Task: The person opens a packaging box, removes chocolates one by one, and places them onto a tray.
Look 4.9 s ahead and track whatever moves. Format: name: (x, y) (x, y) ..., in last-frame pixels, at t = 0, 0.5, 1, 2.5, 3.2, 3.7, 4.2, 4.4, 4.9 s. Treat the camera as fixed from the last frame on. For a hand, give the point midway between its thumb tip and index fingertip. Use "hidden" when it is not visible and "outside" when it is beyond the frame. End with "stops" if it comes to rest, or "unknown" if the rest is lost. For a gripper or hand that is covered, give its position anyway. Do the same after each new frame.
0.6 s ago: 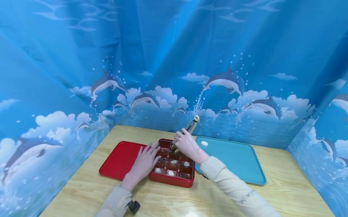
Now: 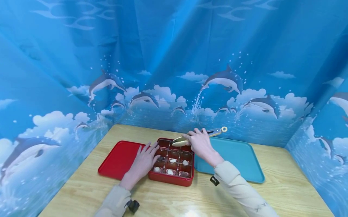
cream and steel tongs: (199, 136) (218, 141) (241, 148) (243, 150) (239, 136) (235, 133) (241, 144) (242, 149) (246, 151)
dark oval chocolate: (172, 143) (190, 136) (212, 141) (213, 142) (211, 141) (210, 141) (211, 140) (213, 143) (215, 144)
right hand: (184, 139) (202, 137) (224, 142) (228, 143) (223, 137) (220, 136) (225, 143) (228, 145) (231, 146)

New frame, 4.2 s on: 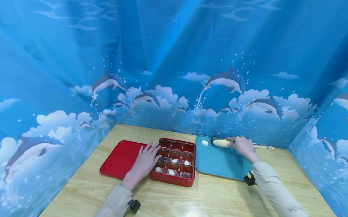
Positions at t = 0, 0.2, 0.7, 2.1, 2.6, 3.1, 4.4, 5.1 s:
cream and steel tongs: (243, 145) (244, 150) (248, 152) (221, 133) (208, 133) (201, 132) (221, 142) (255, 144)
brown rectangular chocolate: hidden hidden hidden hidden hidden hidden (191, 139) (225, 140)
right hand: (227, 143) (229, 146) (232, 147) (202, 136) (194, 141) (192, 142) (205, 138) (237, 140)

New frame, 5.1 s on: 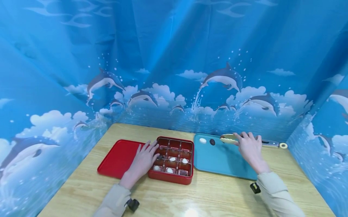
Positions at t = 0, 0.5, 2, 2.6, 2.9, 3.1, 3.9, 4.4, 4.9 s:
cream and steel tongs: (253, 142) (253, 142) (227, 139) (194, 135) (184, 131) (179, 131) (167, 134) (168, 136) (178, 134)
right hand: (234, 137) (235, 140) (211, 134) (179, 137) (170, 139) (167, 141) (159, 145) (161, 147) (165, 143)

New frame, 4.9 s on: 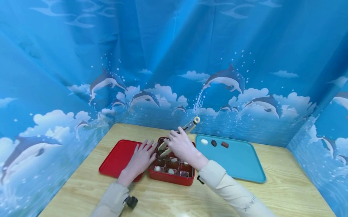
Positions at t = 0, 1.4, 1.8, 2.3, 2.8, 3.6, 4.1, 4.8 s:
cream and steel tongs: (180, 135) (237, 146) (261, 146) (273, 147) (270, 146) (258, 148) (240, 143) (214, 139)
dark rounded chocolate: (160, 153) (205, 140) (226, 139) (240, 145) (238, 147) hidden hidden (239, 148)
right hand: (167, 143) (222, 141) (244, 140) (254, 144) (251, 144) (240, 141) (222, 139) (196, 140)

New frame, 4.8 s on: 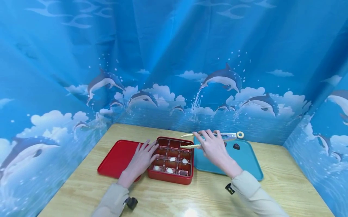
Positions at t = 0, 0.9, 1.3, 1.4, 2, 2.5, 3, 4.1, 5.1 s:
cream and steel tongs: (212, 138) (188, 134) (180, 134) (179, 134) (183, 136) (178, 137) (187, 136) (232, 144) (230, 148)
white chocolate: (172, 159) (172, 159) (172, 159) (172, 159) (172, 159) (171, 159) (171, 156) (199, 142) (202, 149)
right hand: (194, 139) (177, 144) (172, 146) (172, 147) (173, 147) (172, 149) (176, 146) (216, 141) (214, 147)

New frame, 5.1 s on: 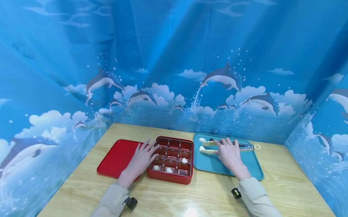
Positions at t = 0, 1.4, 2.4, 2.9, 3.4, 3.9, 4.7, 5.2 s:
cream and steel tongs: (230, 147) (213, 137) (193, 137) (192, 139) (202, 140) (212, 147) (233, 148) (248, 150)
white chocolate: (185, 160) (185, 160) (185, 160) (184, 160) (182, 158) (183, 155) (200, 143) (215, 148)
right hand: (214, 146) (196, 143) (186, 147) (186, 149) (190, 150) (197, 151) (217, 145) (230, 147)

